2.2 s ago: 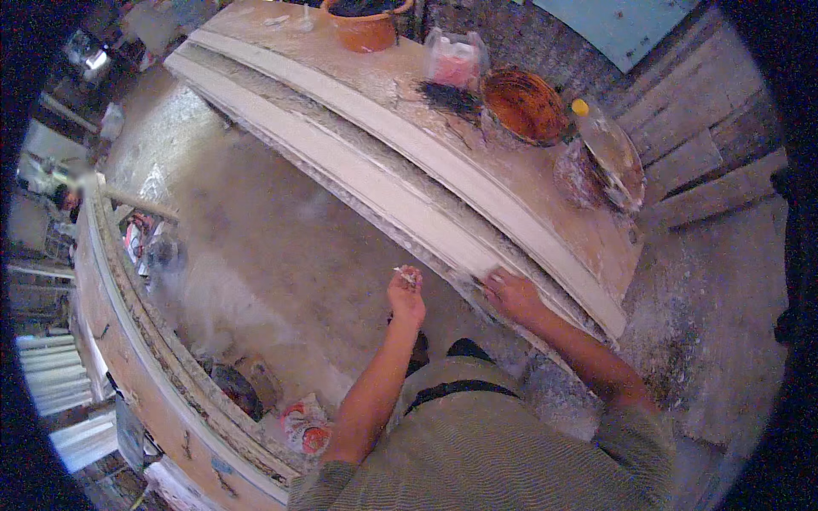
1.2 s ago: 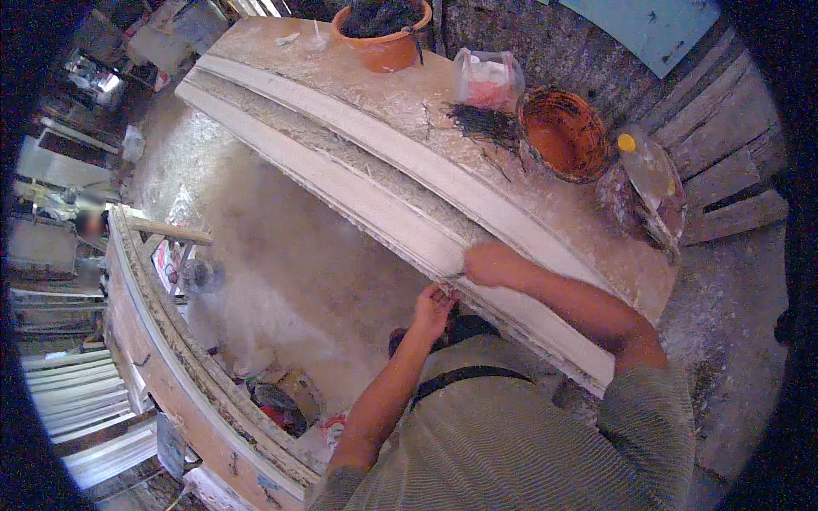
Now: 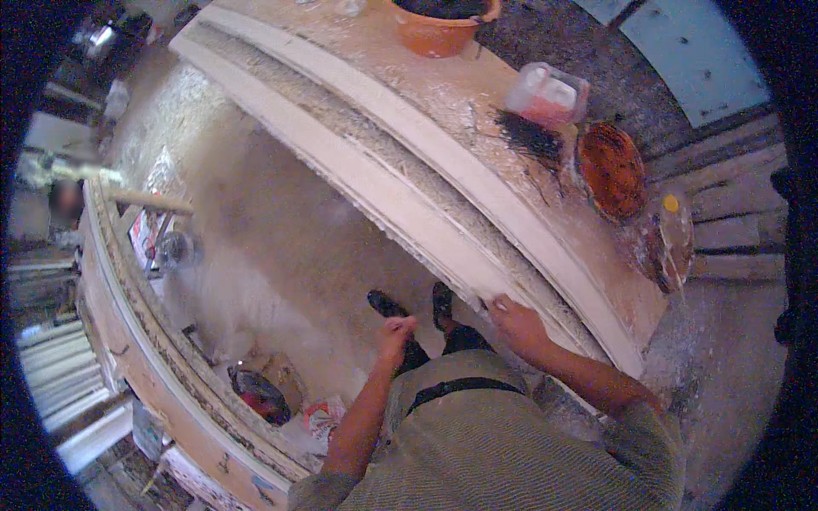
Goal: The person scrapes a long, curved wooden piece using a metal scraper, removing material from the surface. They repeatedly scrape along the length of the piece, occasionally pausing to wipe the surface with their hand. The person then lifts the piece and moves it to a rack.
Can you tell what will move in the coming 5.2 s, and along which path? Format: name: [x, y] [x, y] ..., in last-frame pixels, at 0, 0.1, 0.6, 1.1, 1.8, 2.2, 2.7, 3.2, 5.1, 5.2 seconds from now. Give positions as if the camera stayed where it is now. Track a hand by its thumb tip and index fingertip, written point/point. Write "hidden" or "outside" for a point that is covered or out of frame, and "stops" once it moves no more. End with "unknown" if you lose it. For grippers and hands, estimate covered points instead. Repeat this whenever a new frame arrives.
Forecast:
metal scraper: [484, 304] [437, 258] [466, 288] [321, 167] [270, 126] [327, 180] [247, 117] [289, 138] [220, 90] [235, 97]
left hand: [415, 325]/[412, 324] [368, 349]/[365, 346] [325, 321]/[327, 318] [290, 192]/[312, 181] [256, 153]/[270, 144] [242, 142]/[258, 136] [229, 124]/[245, 119] [223, 117]/[237, 115] [209, 133]/[213, 121] [197, 147]/[207, 137]
right hand: [498, 323]/[491, 309] [454, 277]/[454, 270] [472, 303]/[468, 285] [327, 172]/[334, 165] [273, 138]/[278, 133] [339, 193]/[337, 178] [250, 127]/[255, 120] [287, 151]/[298, 149] [219, 91]/[225, 91] [227, 102]/[235, 102]

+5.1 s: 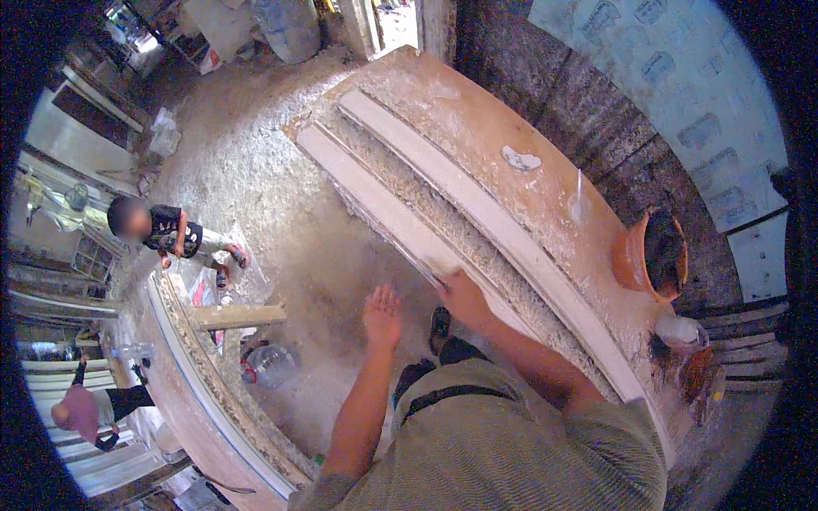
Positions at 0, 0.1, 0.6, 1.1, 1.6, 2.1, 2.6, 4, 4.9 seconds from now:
metal scraper: [437, 282] [464, 302] [471, 326] [568, 436] [631, 443] [605, 409] [606, 406] [642, 449] [599, 398]
left hand: [385, 302]/[388, 286] [365, 314]/[375, 301] [399, 314]/[411, 304] [483, 367]/[486, 354] [605, 421]/[609, 408] [594, 428]/[588, 414] [594, 427]/[588, 413] [598, 427]/[595, 408] [580, 410]/[578, 392]
right hand: [442, 289]/[443, 284] [458, 310]/[461, 306] [466, 340]/[474, 322] [565, 437]/[572, 430] [630, 456]/[634, 447] [612, 422]/[610, 412] [615, 414]/[612, 406] [639, 453]/[639, 449] [600, 411]/[598, 404]

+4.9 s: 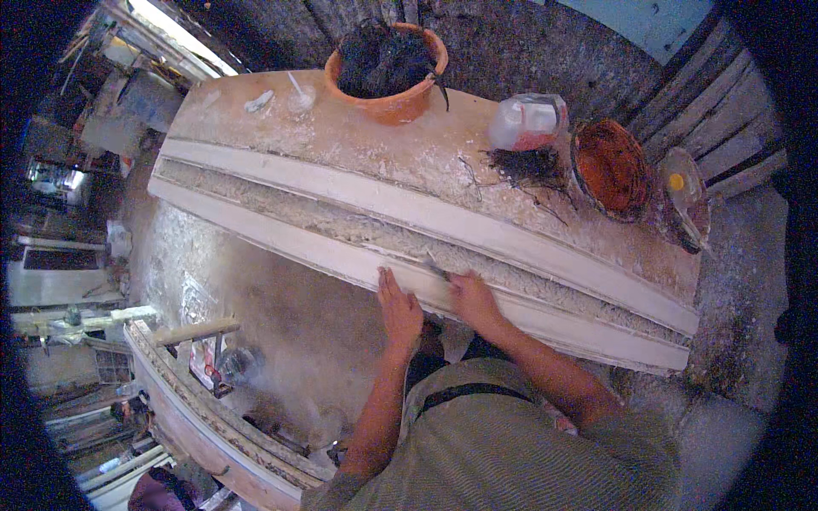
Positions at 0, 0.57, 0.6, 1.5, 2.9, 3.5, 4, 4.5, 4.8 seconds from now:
metal scraper: [440, 271] [431, 271] [451, 274] [542, 273] [215, 167] [199, 136] [253, 159] [342, 282] [358, 331]
left hand: [410, 294]/[385, 271] [424, 291]/[397, 269] [431, 292]/[404, 270] [507, 304]/[481, 281] [221, 223]/[222, 214] [186, 181]/[193, 175] [243, 164]/[247, 170] [325, 280]/[336, 277] [342, 337]/[354, 326]
right hand: [449, 288]/[448, 279] [438, 285]/[436, 274] [459, 288]/[457, 277] [549, 282]/[545, 275] [219, 170]/[221, 163] [204, 154]/[205, 141] [246, 241]/[267, 238] [328, 442]/[336, 445] [425, 501]/[428, 506]

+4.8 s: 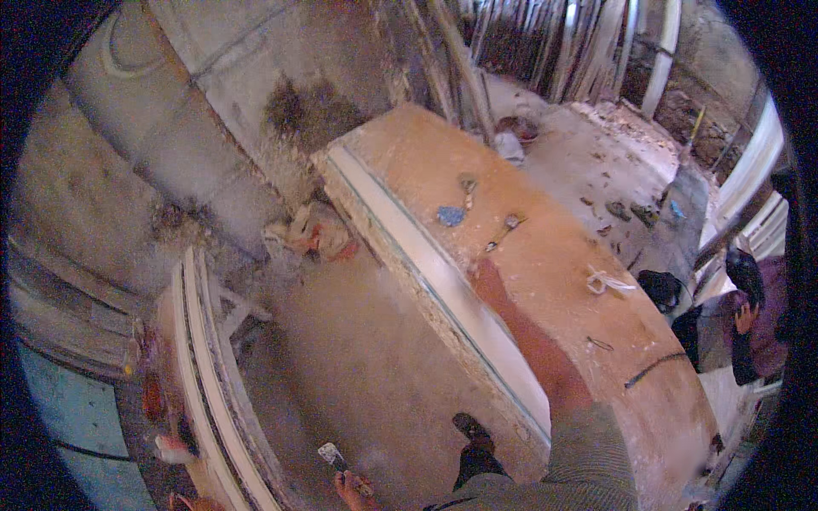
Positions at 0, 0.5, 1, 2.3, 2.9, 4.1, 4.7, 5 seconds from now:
metal scraper: [340, 465] [334, 496] outside outside outside outside outside outside
small paintbrush: [469, 190] [470, 195] [446, 274] hidden hidden outside outside outside
left hand: [350, 474]/[343, 469] [343, 500]/[341, 500] outside outside outside outside outside outside
right hand: [469, 272]/[474, 262] [475, 208]/[480, 206] [451, 265]/[456, 254] unknown

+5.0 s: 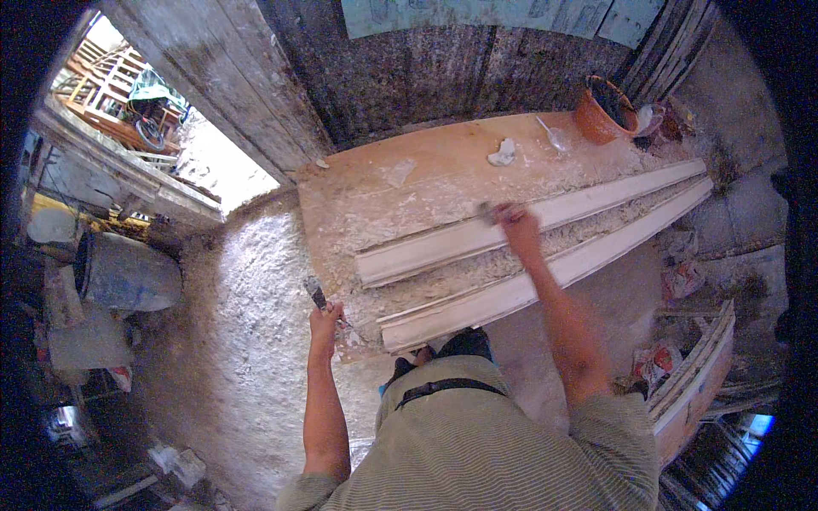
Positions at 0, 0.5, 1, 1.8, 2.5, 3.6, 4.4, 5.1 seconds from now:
metal scraper: [318, 298] [320, 313] [335, 322] [367, 320] [390, 314] [446, 298] [534, 277] [487, 304]
small paintbrush: [495, 213] [549, 213] [545, 270] [525, 276] [436, 308] [524, 283] [607, 259] [629, 251]
left hand: [342, 305]/[335, 309] [341, 326]/[330, 322] [345, 344]/[336, 331] [369, 337]/[363, 323] [383, 322]/[381, 308] [439, 314]/[436, 304] [531, 296]/[525, 287] [487, 324]/[478, 316]
right hand: [498, 218]/[500, 216] [549, 220]/[549, 217] [536, 276]/[536, 271] [520, 282]/[519, 272] [453, 336]/[442, 320] [531, 299]/[530, 286] [609, 263]/[609, 262] [621, 247]/[620, 243]

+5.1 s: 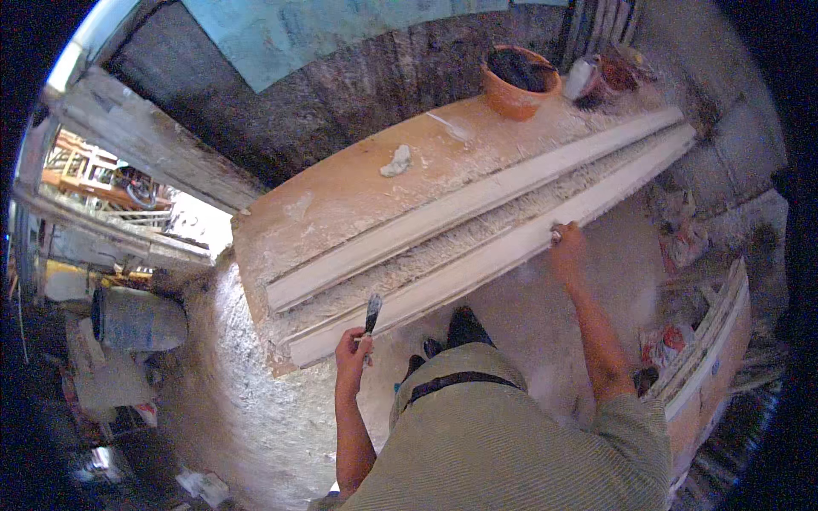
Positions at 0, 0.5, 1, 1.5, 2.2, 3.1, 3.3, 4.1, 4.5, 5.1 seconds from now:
metal scraper: [371, 319] [347, 308] [380, 256] [359, 297] [392, 253] [498, 184] [511, 177] [454, 202] [470, 215] [501, 202]
small paintbrush: [557, 235] [457, 213] [389, 219] [469, 170] [512, 173] [631, 166] [629, 162] [503, 178] [568, 132] [581, 125]
left hand: [370, 339]/[365, 331] [354, 328]/[348, 322] [388, 276]/[380, 273] [365, 316]/[360, 312] [396, 274]/[390, 267] [498, 186]/[491, 188] [506, 184]/[500, 186] [452, 211]/[449, 215] [469, 229]/[468, 232] [500, 214]/[495, 216]
right hand: [545, 233]/[543, 228] [462, 216]/[463, 212] [392, 225]/[393, 223] [476, 178]/[468, 173] [519, 180]/[513, 169] [636, 163]/[637, 165] [635, 160]/[635, 162] [516, 183]/[507, 182] [571, 135]/[569, 132] [586, 126]/[582, 127]

